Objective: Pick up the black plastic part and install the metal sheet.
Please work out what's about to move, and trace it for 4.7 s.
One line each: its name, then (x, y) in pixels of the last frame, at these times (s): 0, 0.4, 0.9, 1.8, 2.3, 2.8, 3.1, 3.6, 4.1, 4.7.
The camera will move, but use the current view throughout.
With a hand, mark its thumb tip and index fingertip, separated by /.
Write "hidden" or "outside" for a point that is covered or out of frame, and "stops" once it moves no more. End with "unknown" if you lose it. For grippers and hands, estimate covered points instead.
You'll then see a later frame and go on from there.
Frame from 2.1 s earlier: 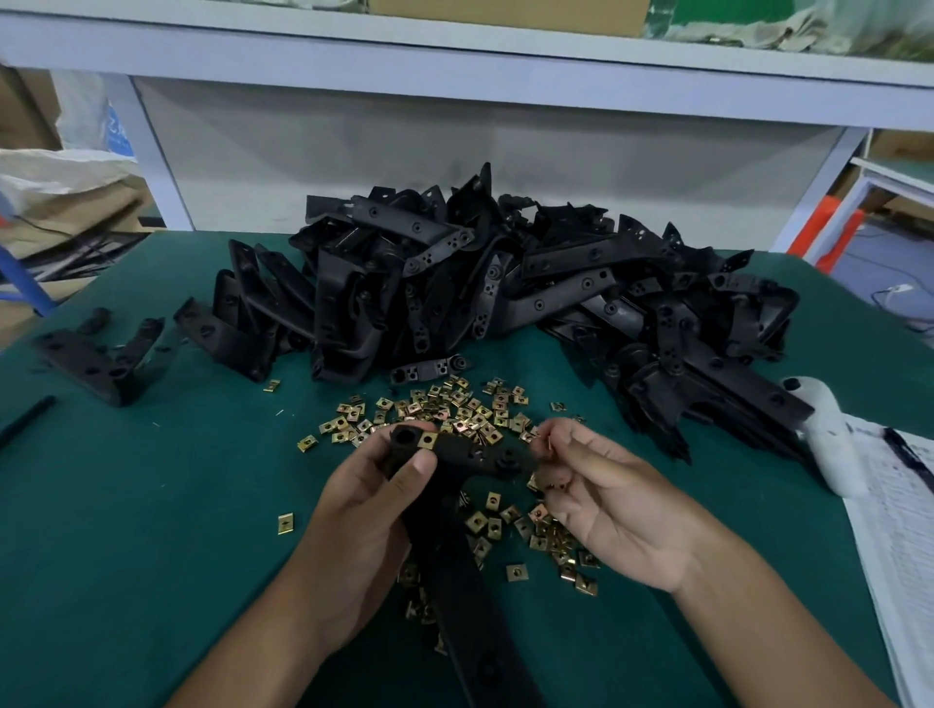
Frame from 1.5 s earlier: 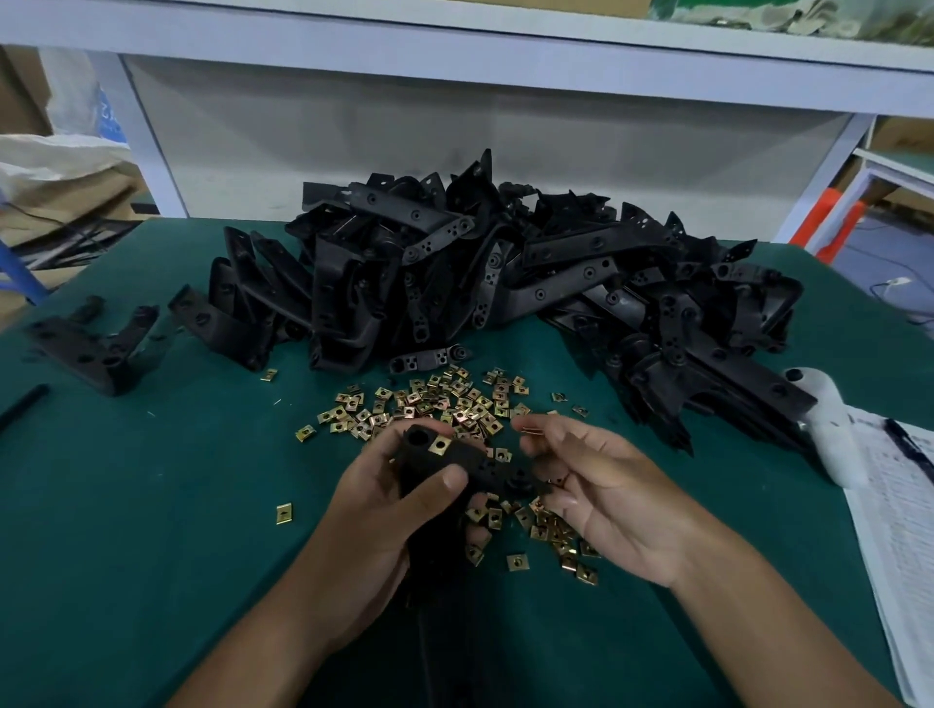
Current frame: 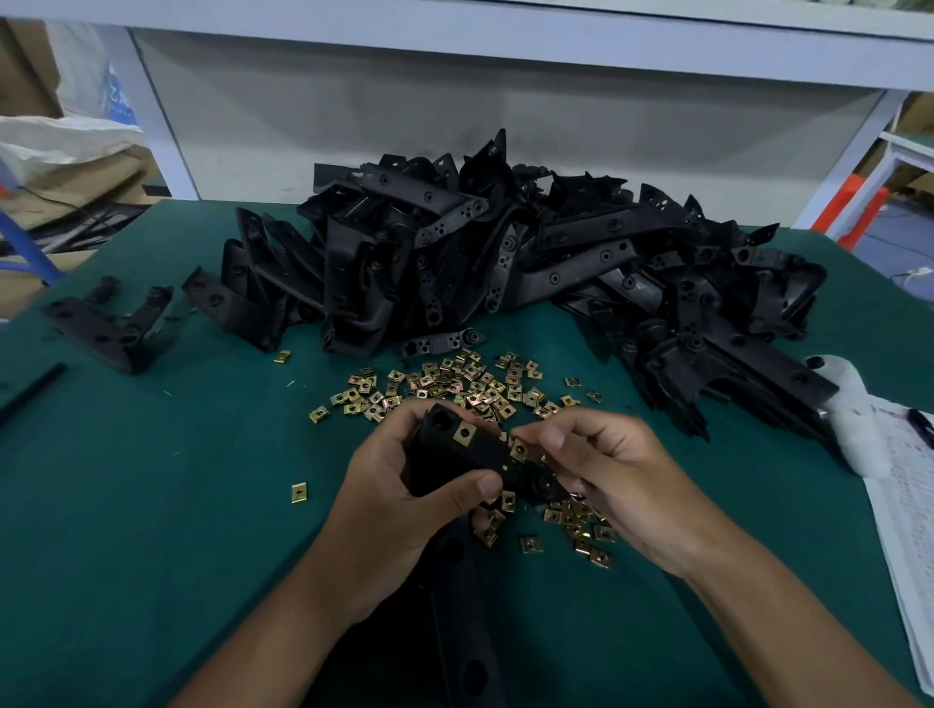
black plastic bracket: (452, 547) (460, 538) (558, 524) outside hidden hidden hidden hidden hidden hidden
black plastic bracket: (349, 280) (349, 280) (349, 280) (349, 280) (349, 280) (349, 280) (349, 280) (346, 273) (398, 380) (419, 506)
brass metal clip: (518, 447) (505, 450) (561, 438) outside hidden hidden hidden hidden hidden hidden
left hand: (501, 480)/(475, 433) (486, 465)/(458, 423) (496, 455)/(493, 412) outside outside (495, 355)/(490, 333) (346, 327)/(335, 300) (332, 267)/(316, 255) (397, 514)/(375, 386) (495, 648)/(444, 480)
right hand: (550, 422)/(512, 435) (508, 497)/(499, 443) (560, 459)/(560, 420) outside unknown

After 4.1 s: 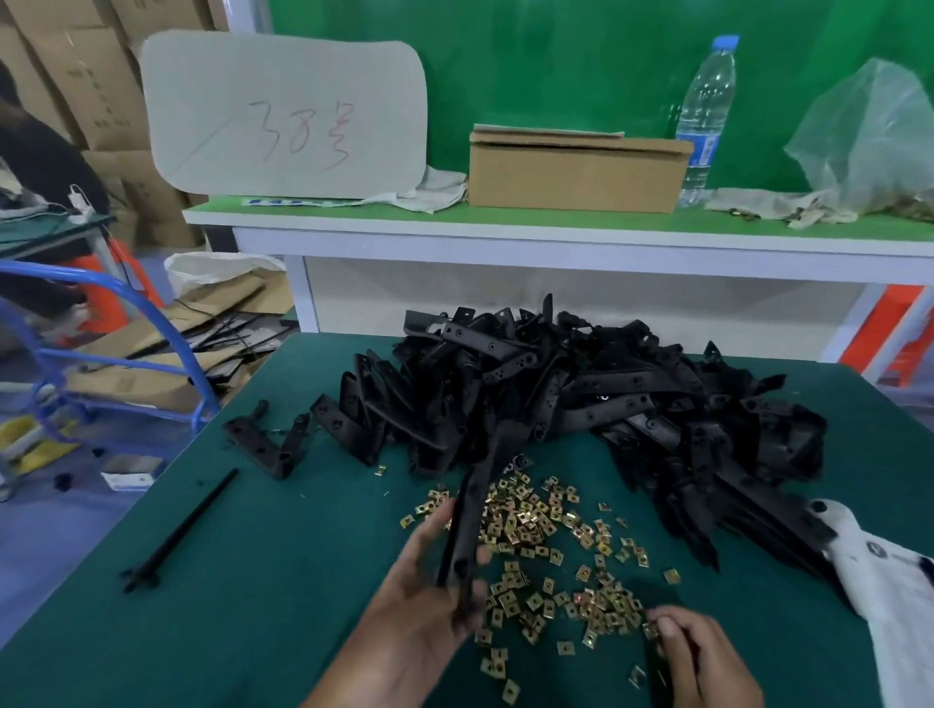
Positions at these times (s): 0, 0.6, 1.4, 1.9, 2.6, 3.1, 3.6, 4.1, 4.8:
black plastic bracket: (473, 511) (486, 608) (480, 681) outside outside outside outside outside outside
brass metal clip: hidden hidden hidden (646, 627) (524, 621) (523, 624) (521, 635) (522, 650) (507, 646)
left hand: (474, 611)/(460, 517) (535, 707)/(502, 589) (483, 631)/(473, 601) (484, 631)/(477, 610) (502, 651)/(490, 647) (500, 648)/(490, 644) (502, 654)/(491, 659) (503, 652)/(491, 657) (497, 652)/(483, 648)
right hand: (651, 616)/(636, 619) (639, 640)/(637, 629) (673, 627)/(647, 615) (647, 634)/(632, 617) (531, 624)/(527, 620) (528, 627)/(529, 629) (527, 642)/(528, 645) (528, 646)/(523, 645) (516, 656)/(508, 634)

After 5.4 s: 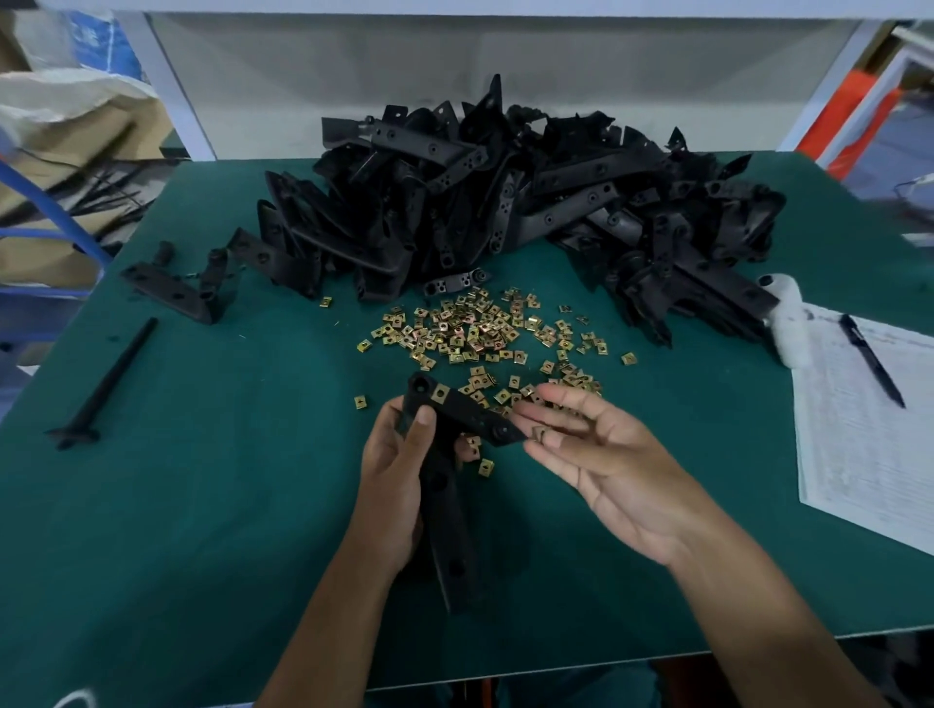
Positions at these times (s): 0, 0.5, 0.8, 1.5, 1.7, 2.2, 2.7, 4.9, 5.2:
brass metal clip: (439, 393) (448, 403) (447, 404) (449, 406) (453, 409) (433, 397) (436, 400) hidden hidden
brass metal clip: (539, 434) (521, 421) (501, 417) (493, 419) (494, 426) (480, 406) (477, 415) hidden hidden
left hand: (435, 406)/(441, 408) (476, 437)/(454, 427) (476, 446)/(457, 424) (477, 446)/(455, 424) (479, 450)/(459, 425) (469, 431)/(453, 418) (469, 430)/(449, 425) (601, 363)/(592, 335) (414, 273)/(386, 237)
right hand: (542, 442)/(532, 394) (526, 411)/(524, 410) (504, 405)/(503, 402) (487, 414)/(491, 412) (492, 421)/(494, 418) (487, 402)/(478, 402) (498, 389)/(476, 405) (787, 542)/(784, 479) (504, 427)/(535, 352)

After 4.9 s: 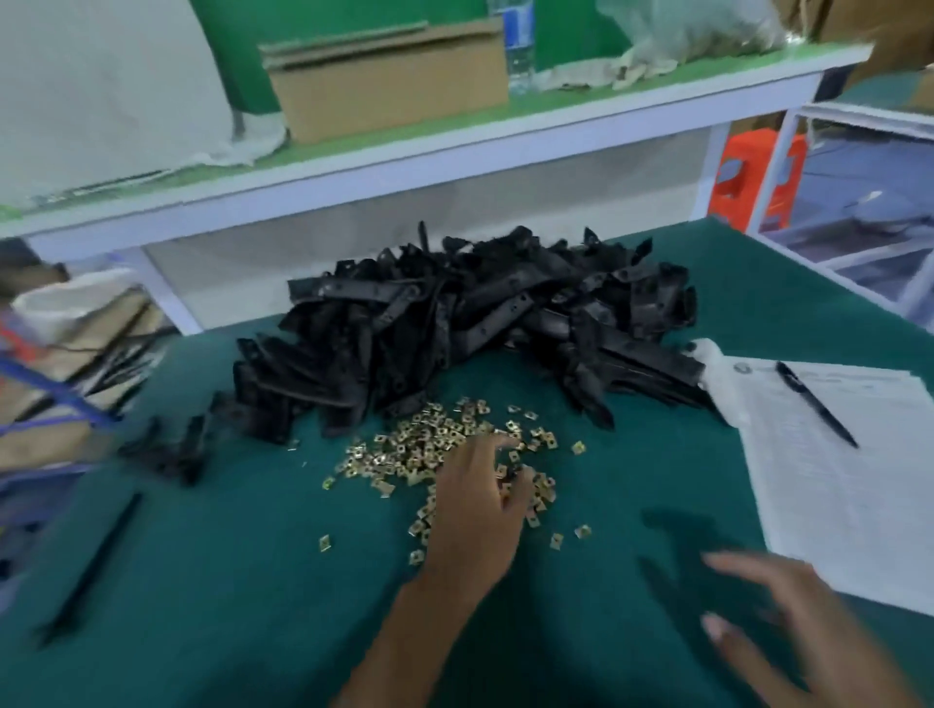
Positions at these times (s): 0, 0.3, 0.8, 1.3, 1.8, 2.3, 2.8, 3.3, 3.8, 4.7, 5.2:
black plastic bracket: (299, 380) (299, 380) (297, 385) (350, 412) (424, 489) (441, 517) (450, 522) (460, 540) (468, 546) (463, 546) (456, 542)
brass metal clip: hidden hidden hidden hidden hidden (490, 427) (483, 429) (481, 430) (461, 470) (463, 470) (472, 444)
left hand: (529, 465)/(519, 438) (364, 405)/(336, 377) (362, 406)/(338, 392) (379, 416)/(365, 438) (433, 460)/(440, 446) (463, 487)/(444, 448) (454, 483)/(455, 471) (461, 490)/(472, 471) (471, 499)/(477, 505) (465, 495)/(473, 481) (453, 483)/(456, 477)
right hand: (712, 633)/(705, 560) (453, 546)/(476, 461) (451, 506)/(454, 488) (477, 459)/(465, 463) (489, 420)/(482, 417) (490, 432)/(493, 433) (486, 434)/(472, 425) (482, 431)/(469, 425) (461, 467)/(464, 464) (469, 443)/(463, 461) (493, 444)/(477, 448)

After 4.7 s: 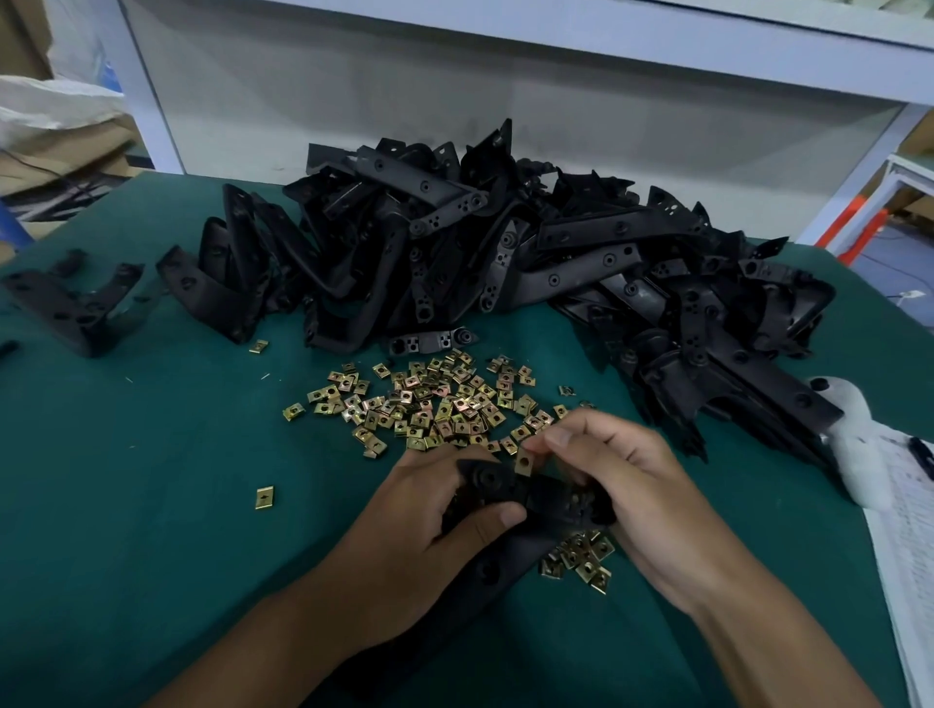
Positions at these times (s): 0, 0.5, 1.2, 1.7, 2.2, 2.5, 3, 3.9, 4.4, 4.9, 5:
black plastic bracket: (479, 569) (467, 560) (476, 569) (479, 565) (480, 586) (480, 592) (478, 584) (466, 562) (457, 538) (463, 546) (464, 553)
brass metal clip: (524, 463) (534, 427) (570, 425) (577, 413) (549, 449) (527, 474) (527, 476) (502, 457) (482, 442) (484, 451) (486, 462)
brass metal clip: hidden hidden hidden hidden hidden hidden hidden (618, 447) (593, 417) (572, 415) (561, 420)
left hand: (517, 502)/(521, 481) (501, 478)/(497, 467) (508, 491)/(502, 471) (507, 493)/(504, 465) (523, 513)/(518, 497) (524, 517)/(513, 503) (525, 518)/(513, 500) (502, 491)/(503, 448) (497, 465)/(487, 437) (502, 476)/(491, 435) (493, 489)/(494, 436)
right hand: (546, 426)/(525, 448) (567, 436)/(542, 435) (584, 427)/(562, 392) (582, 419)/(561, 392) (553, 454)/(550, 436) (531, 472)/(539, 467) (526, 467)/(532, 467) (610, 409)/(590, 403) (584, 428)/(568, 377) (580, 405)/(560, 409) (569, 412)/(554, 416)

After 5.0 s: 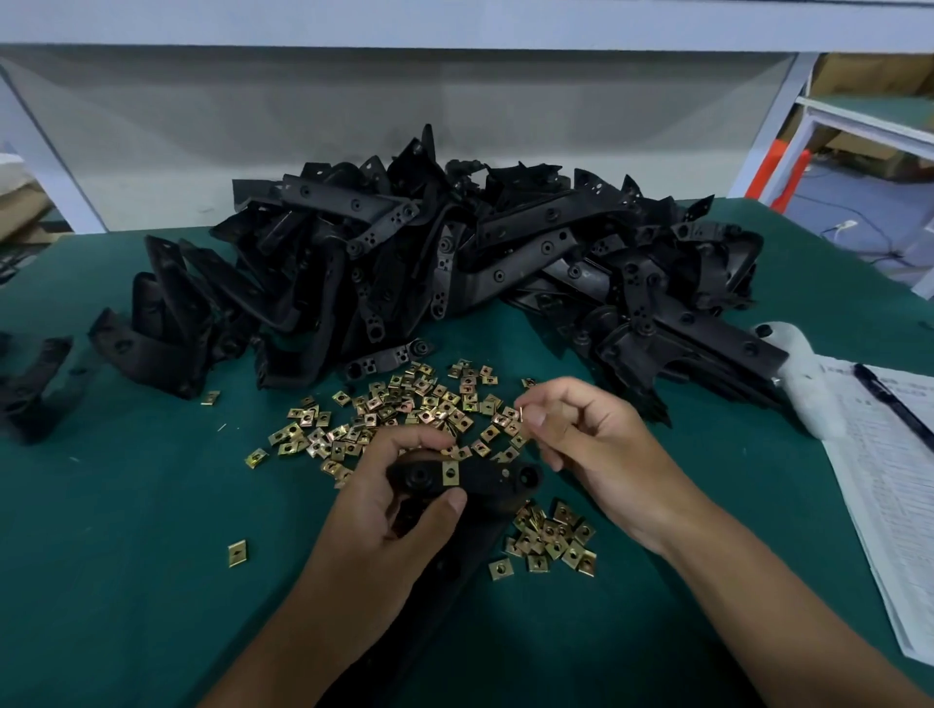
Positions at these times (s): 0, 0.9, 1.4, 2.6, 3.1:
brass metal clip: (450, 473) (452, 478) (447, 480) (438, 476) (421, 461)
brass metal clip: (520, 416) (527, 402) (524, 405) (494, 460) (479, 456)
left hand: (460, 499)/(454, 445) (463, 499)/(459, 452) (488, 510)/(455, 465) (474, 508)/(443, 463) (469, 483)/(419, 441)
right hand: (525, 406)/(513, 412) (534, 401)/(518, 398) (520, 422)/(506, 399) (501, 445)/(490, 450) (474, 497)/(470, 448)

